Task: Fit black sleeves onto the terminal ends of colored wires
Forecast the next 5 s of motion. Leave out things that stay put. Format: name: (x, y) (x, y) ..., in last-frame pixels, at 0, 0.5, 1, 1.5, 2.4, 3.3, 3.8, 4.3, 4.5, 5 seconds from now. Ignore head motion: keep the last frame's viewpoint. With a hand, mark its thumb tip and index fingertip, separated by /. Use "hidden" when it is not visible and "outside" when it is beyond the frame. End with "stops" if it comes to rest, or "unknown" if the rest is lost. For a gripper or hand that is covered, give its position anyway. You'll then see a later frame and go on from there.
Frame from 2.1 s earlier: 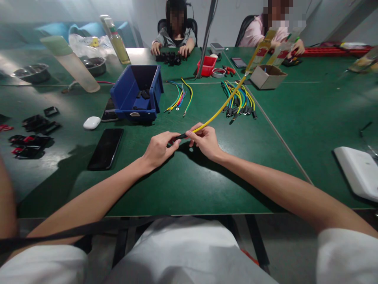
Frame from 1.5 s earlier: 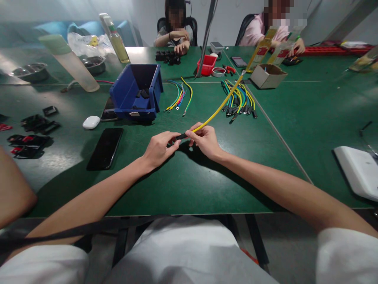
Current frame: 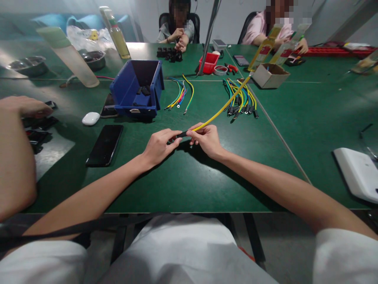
yellow-green wire with ring terminal: (224, 107) (225, 107) (217, 107) (219, 106) (222, 103) (210, 99) (205, 101) (220, 91) (226, 86) (234, 75)
black sleeve: (182, 134) (182, 134) (183, 136) (184, 135) (185, 135) (186, 137) (187, 138) (197, 131) (201, 127) (211, 118)
left hand: (181, 140)/(183, 134) (181, 140)/(182, 134) (183, 141)/(183, 135) (182, 141)/(181, 137) (181, 142)/(181, 138) (183, 143)/(182, 142) (184, 145)/(183, 145) (184, 144)/(182, 146) (184, 144)/(181, 146) (176, 133)/(167, 143)
right hand: (186, 132)/(188, 134) (186, 133)/(187, 133) (186, 131)/(189, 124) (187, 130)/(191, 120) (188, 130)/(203, 111) (187, 131)/(197, 113) (188, 132)/(195, 115) unknown

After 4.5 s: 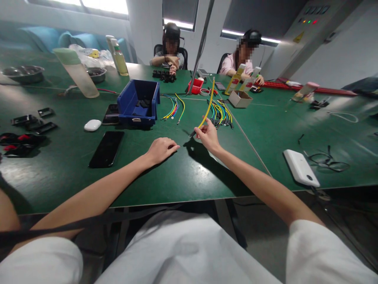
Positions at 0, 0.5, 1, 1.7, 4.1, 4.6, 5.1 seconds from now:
yellow-green wire with ring terminal: (210, 105) (215, 98) (224, 96) (231, 103) (222, 112) (223, 111) hidden
black sleeve: (193, 134) (200, 127) (213, 122) (219, 124) hidden hidden hidden
left hand: (179, 147)/(176, 149) (173, 138)/(164, 146) (161, 127)/(157, 135) (152, 121)/(149, 117) (148, 116)/(147, 115) stops
right hand: (194, 128)/(200, 117) (202, 122)/(208, 108) (214, 118)/(218, 108) (223, 120)/(222, 117) (221, 122)/(222, 121) (223, 121)/(223, 120) (222, 118)/(221, 117)

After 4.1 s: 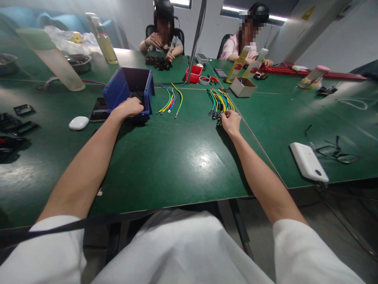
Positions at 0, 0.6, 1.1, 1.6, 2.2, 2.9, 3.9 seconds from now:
right hand: (223, 114)/(224, 113) (225, 114)/(225, 112) (224, 110)/(223, 109) (195, 119)/(197, 120) (181, 112)/(186, 116) (177, 108)/(186, 114) (179, 111)/(185, 113)

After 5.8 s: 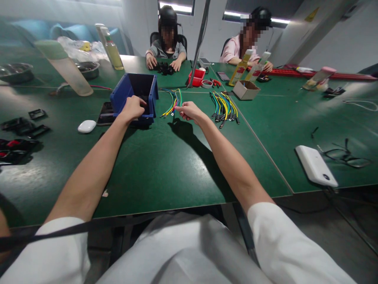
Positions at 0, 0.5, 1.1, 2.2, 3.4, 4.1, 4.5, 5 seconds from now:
yellow-green wire with ring terminal: (180, 96) (181, 92) (181, 88) (181, 74) (186, 87) (197, 93) (211, 90) (211, 92)
black sleeve: hidden hidden hidden hidden hidden hidden (143, 102) (133, 94)
right hand: (175, 108)/(181, 111) (178, 101)/(184, 106) (178, 96)/(184, 101) (188, 81)/(193, 89) (185, 125)/(190, 126) (185, 136)/(190, 137) (188, 133)/(192, 131) (187, 133)/(192, 132)

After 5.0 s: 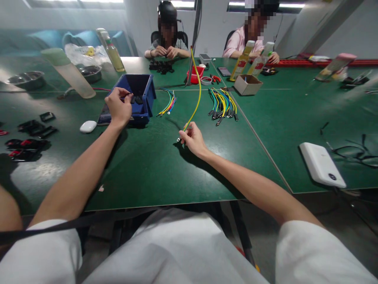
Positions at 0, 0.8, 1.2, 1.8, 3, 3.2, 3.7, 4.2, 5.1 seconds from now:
yellow-green wire with ring terminal: (200, 88) (202, 91) (201, 94) (205, 100) (230, 109) (228, 107) (230, 108) stops
black sleeve: (127, 95) (153, 126) (156, 132) (162, 141) stops
left hand: (131, 94)/(129, 94) (155, 128)/(156, 124) (158, 134)/(159, 131) (165, 143)/(166, 140) (166, 144)/(167, 143) stops

